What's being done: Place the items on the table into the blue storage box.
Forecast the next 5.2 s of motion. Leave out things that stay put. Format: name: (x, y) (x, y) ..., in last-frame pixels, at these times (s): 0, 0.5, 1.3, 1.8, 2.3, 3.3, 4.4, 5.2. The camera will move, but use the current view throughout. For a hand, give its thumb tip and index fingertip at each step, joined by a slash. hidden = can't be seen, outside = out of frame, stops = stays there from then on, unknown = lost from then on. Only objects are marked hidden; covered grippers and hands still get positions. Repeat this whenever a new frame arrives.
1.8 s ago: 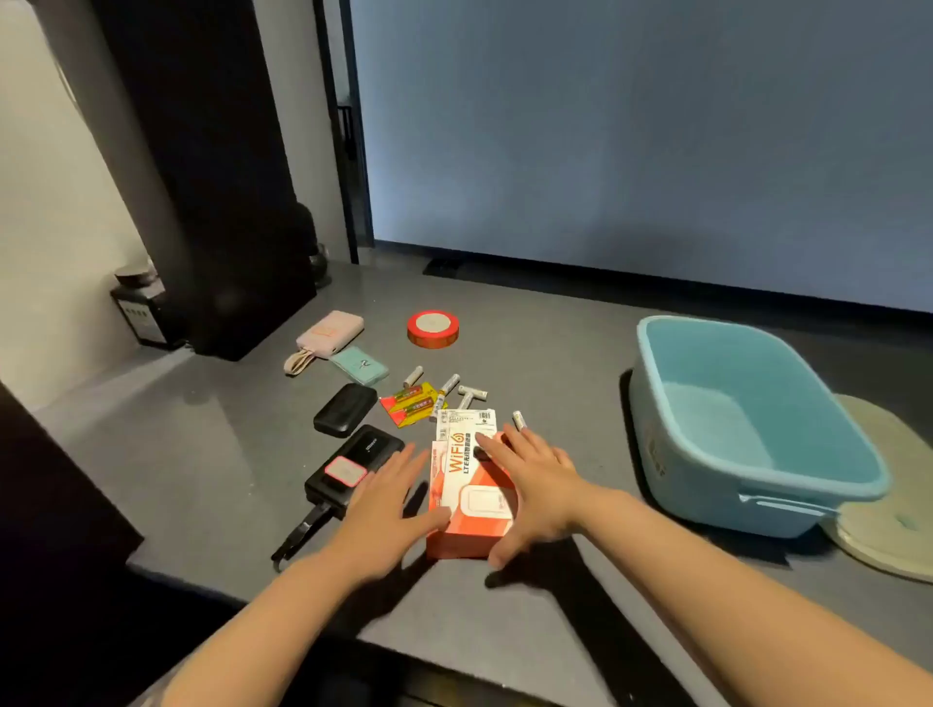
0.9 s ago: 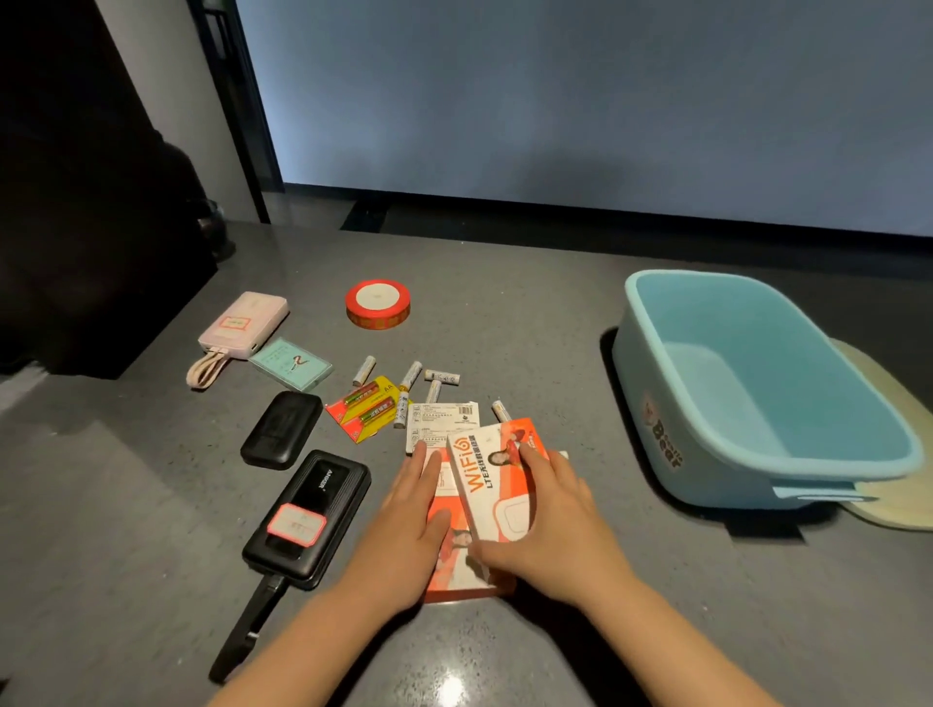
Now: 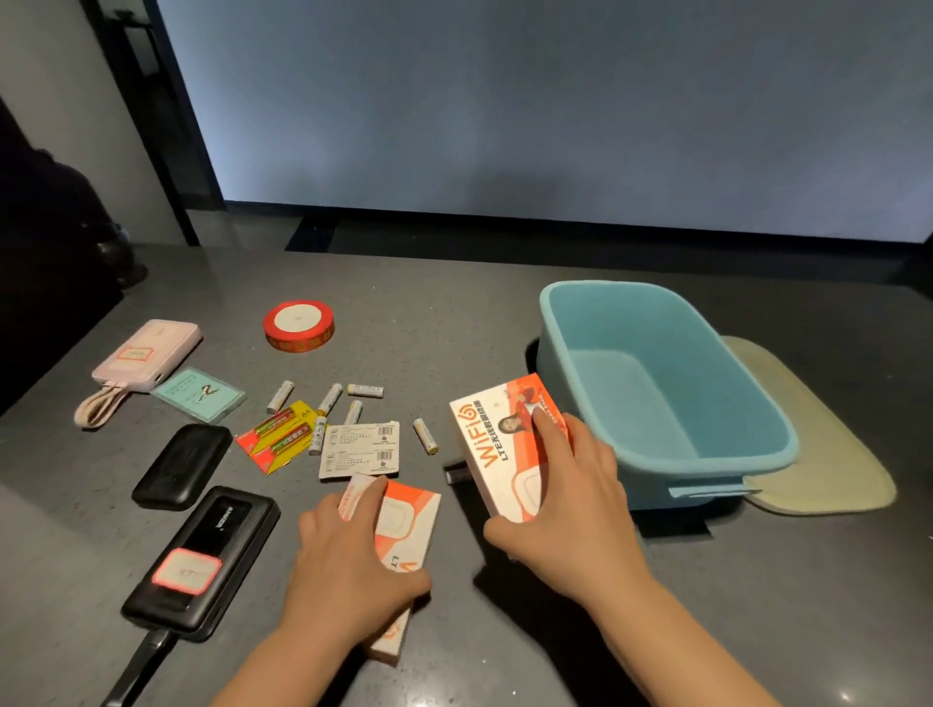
orange and white WiFi box: (510, 445) (685, 343) (617, 369) (630, 395) stops
orange and white WiFi box: (391, 554) (509, 395) (536, 333) (658, 322) (643, 364) (628, 372) stops
black power bank with strap: (201, 561) (201, 561) (201, 561) (201, 561) (201, 561) (201, 561) (279, 528) (271, 507)
pink power bank: (147, 354) (147, 354) (147, 354) (147, 354) (147, 354) (147, 354) (147, 354) (166, 345)
left hand: (425, 572)/(382, 466) (538, 412)/(482, 317) (556, 351)/(514, 272) (688, 328)/(640, 288) (664, 359)/(601, 322) (259, 480)/(248, 437) (215, 465)/(201, 434) (190, 360)/(152, 330)
right hand: (491, 529)/(530, 399) (687, 412)/(694, 292) (599, 392)/(627, 348) (716, 317)/(713, 293) (722, 329)/(721, 302) (387, 439)/(375, 413) (253, 545)/(287, 450) (233, 546)/(279, 476)

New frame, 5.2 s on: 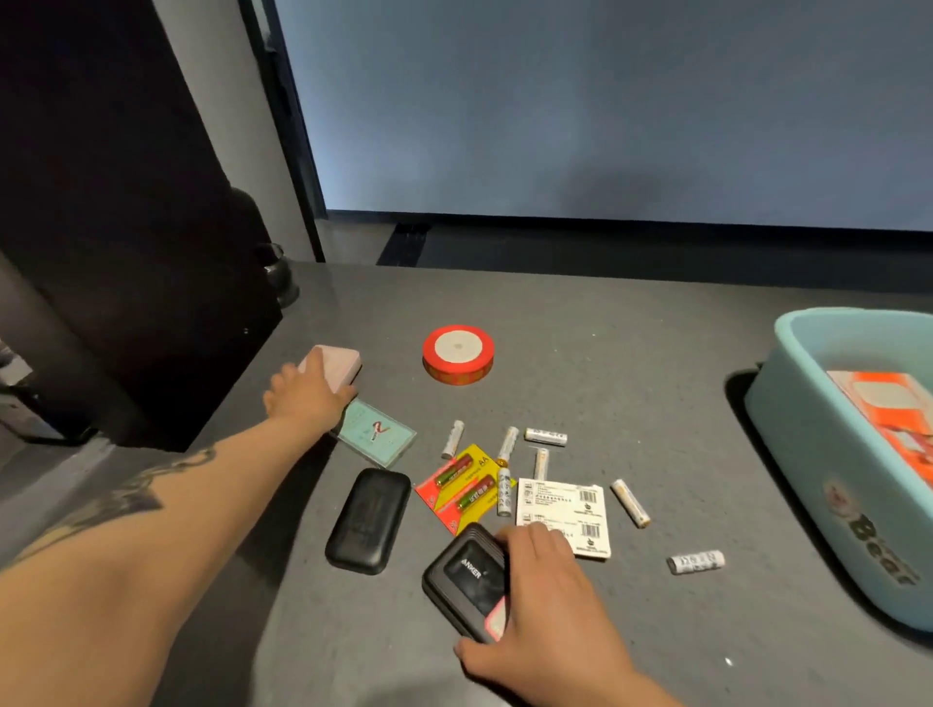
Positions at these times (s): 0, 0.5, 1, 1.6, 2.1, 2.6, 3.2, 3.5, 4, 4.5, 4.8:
black power bank with strap: (474, 583) (579, 512) outside outside (910, 402) (904, 421) stops
pink power bank: (329, 370) (368, 356) (762, 443) outside outside (926, 363) outside outside stops
white battery: (630, 501) (630, 501) (630, 501) (630, 501) (630, 501) (630, 501) (630, 501) (630, 501) (630, 501) (611, 496) (614, 502)
left hand: (354, 388)/(318, 355) (391, 377)/(343, 331) (800, 497)/(742, 399) outside/(917, 328) outside outside/(880, 358) outside/(912, 350) outside (565, 546)/(572, 521) (663, 511)/(640, 464) (659, 514)/(642, 469)
right hand: (454, 642)/(485, 548) (560, 569)/(593, 478) outside outside (913, 370)/outside outside outside outside (746, 567)/(721, 529) (662, 575)/(711, 536) (682, 563)/(715, 531)

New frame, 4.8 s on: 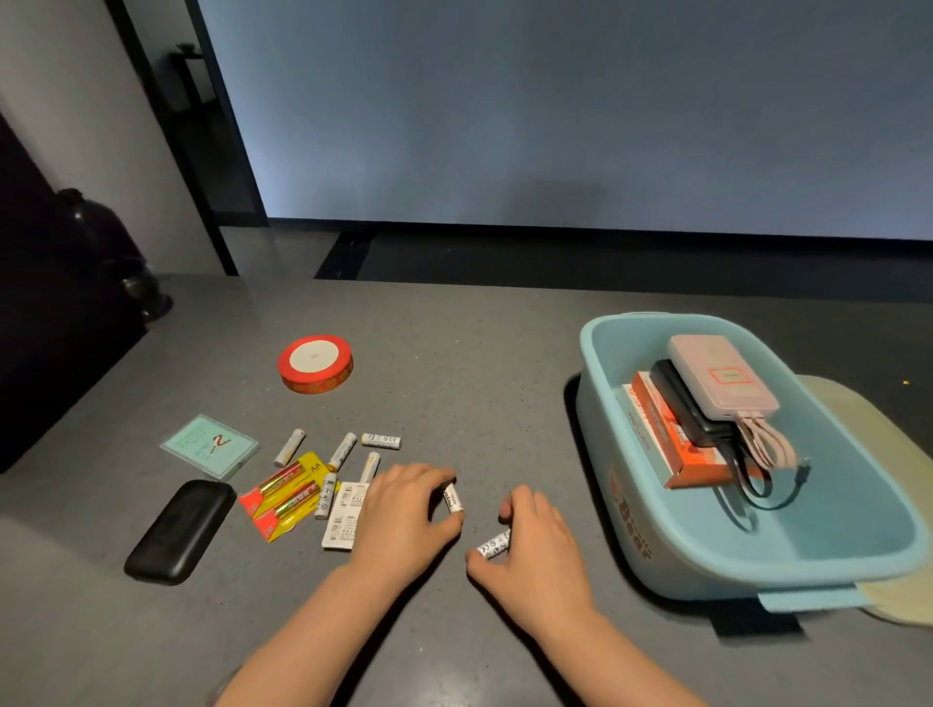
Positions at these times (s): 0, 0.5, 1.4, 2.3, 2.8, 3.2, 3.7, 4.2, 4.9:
white battery: (452, 499) (551, 427) (559, 398) hidden hidden hidden hidden hidden hidden
white battery: (494, 545) (672, 485) hidden hidden hidden hidden hidden hidden hidden
white-backed battery pack: (345, 516) (345, 516) (345, 516) (345, 516) (345, 516) (345, 516) (387, 522) (634, 419) (611, 390)
left hand: (462, 506)/(457, 465) (567, 454)/(558, 406) (574, 420)/(565, 378) (605, 404)/(604, 386) (439, 405)/(446, 388) (287, 547)/(290, 514) (346, 528)/(352, 499) (489, 497)/(500, 468) (488, 475)/(498, 453)
right hand: (471, 550)/(503, 519) (643, 517)/(678, 458) (606, 411)/(599, 384) (698, 380)/(692, 360) (580, 383)/(574, 355) (406, 534)/(404, 494) (375, 568)/(389, 482) (616, 470)/(653, 391) (603, 396)/(628, 366)

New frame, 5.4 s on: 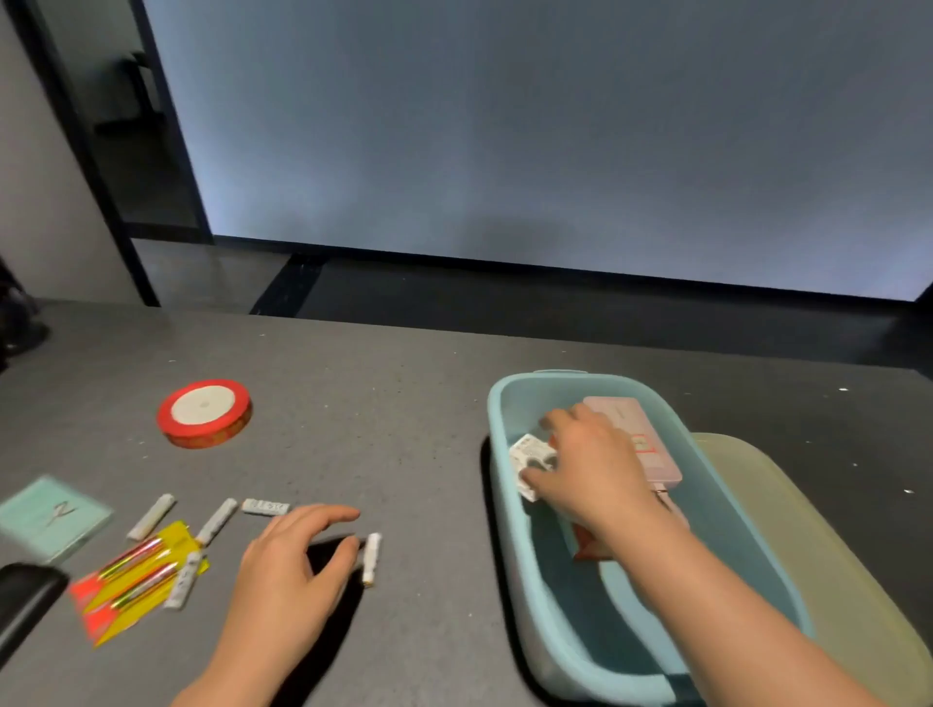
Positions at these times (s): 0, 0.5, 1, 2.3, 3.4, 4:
white battery: (265, 507) (265, 507) (302, 521) hidden hidden hidden
white battery: (370, 558) (370, 558) (364, 571) (679, 530) hidden hidden
left hand: (355, 545)/(364, 522) (290, 512)/(277, 475) (321, 517)/(306, 494) (533, 551)/(536, 498) (466, 508)/(473, 487) (122, 634)/(123, 598)
right hand: (522, 462)/(539, 421) (368, 572)/(363, 507) (354, 577)/(360, 503) (656, 559)/(666, 491) (540, 536)/(532, 499) (254, 574)/(241, 526)

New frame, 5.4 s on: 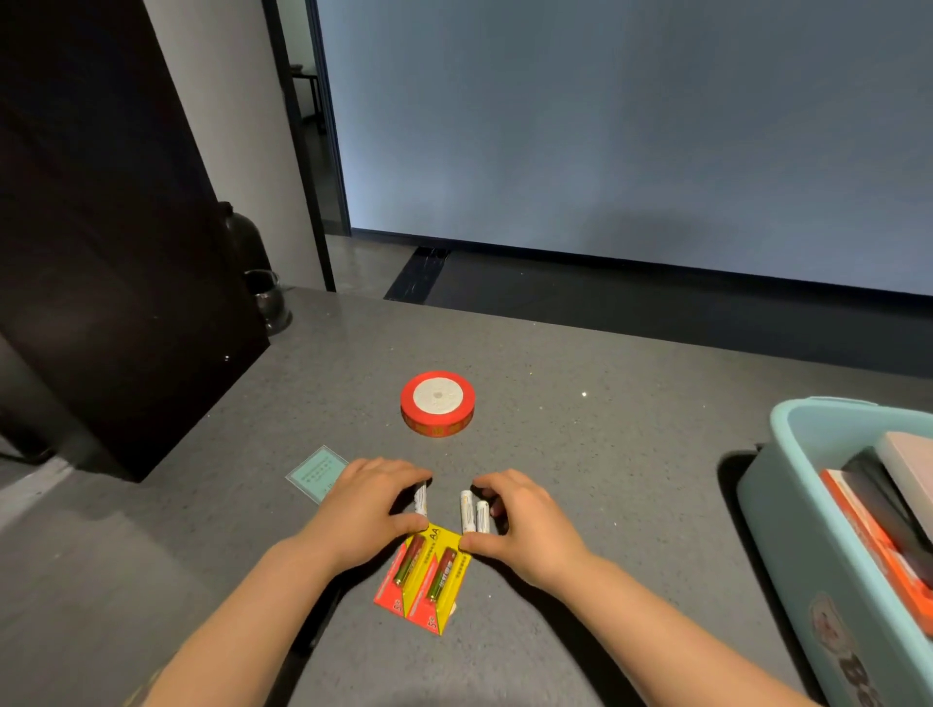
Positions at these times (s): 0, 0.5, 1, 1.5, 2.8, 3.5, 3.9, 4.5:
white battery: (420, 500) (425, 505) (443, 504) (796, 543) hidden hidden hidden hidden
pair of white batteries: (474, 513) (467, 513) (506, 514) outside hidden hidden hidden hidden
teal card case: (318, 474) (318, 474) (318, 474) (318, 474) (318, 474) (318, 474) (318, 474) (352, 478)
left hand: (432, 512)/(437, 461) (441, 515)/(432, 463) (461, 520)/(449, 467) (812, 592)/(815, 529) (928, 518)/(893, 460) (779, 506)/(762, 474) (375, 653)/(380, 633) (389, 499)/(329, 443)
right hand: (454, 541)/(470, 477) (455, 552)/(451, 473) (485, 545)/(499, 491) outside outside (897, 509)/(899, 458) (507, 633)/(503, 559) (412, 609)/(436, 524)

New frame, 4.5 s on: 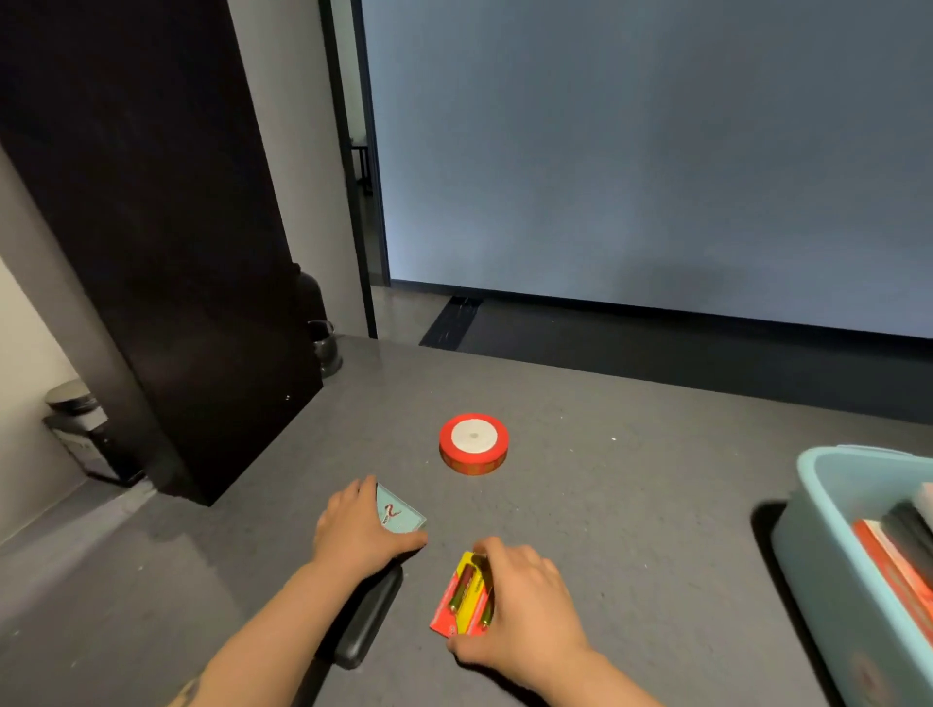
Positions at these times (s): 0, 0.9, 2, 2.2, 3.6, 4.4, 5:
yellow and red battery pack: (466, 595) outside hidden hidden hidden hidden hidden
teal card case: (394, 512) (797, 538) outside (911, 563) hidden hidden outside
black rounded case: (367, 615) hidden hidden hidden (360, 611) (420, 545) (587, 559)
red ribbon roll: (474, 442) (474, 442) (474, 442) (474, 442) (474, 442) (467, 444) (763, 554)
left hand: (428, 531)/(375, 477) (879, 594)/(768, 458) outside/(908, 499) (922, 610)/(888, 518) (344, 680)/(378, 545) (456, 582)/(411, 503) (656, 636)/(584, 504)
right hand: (450, 635)/(473, 556) outside outside outside (524, 607)/(511, 582) (443, 470)/(489, 426) (736, 640)/(775, 501)

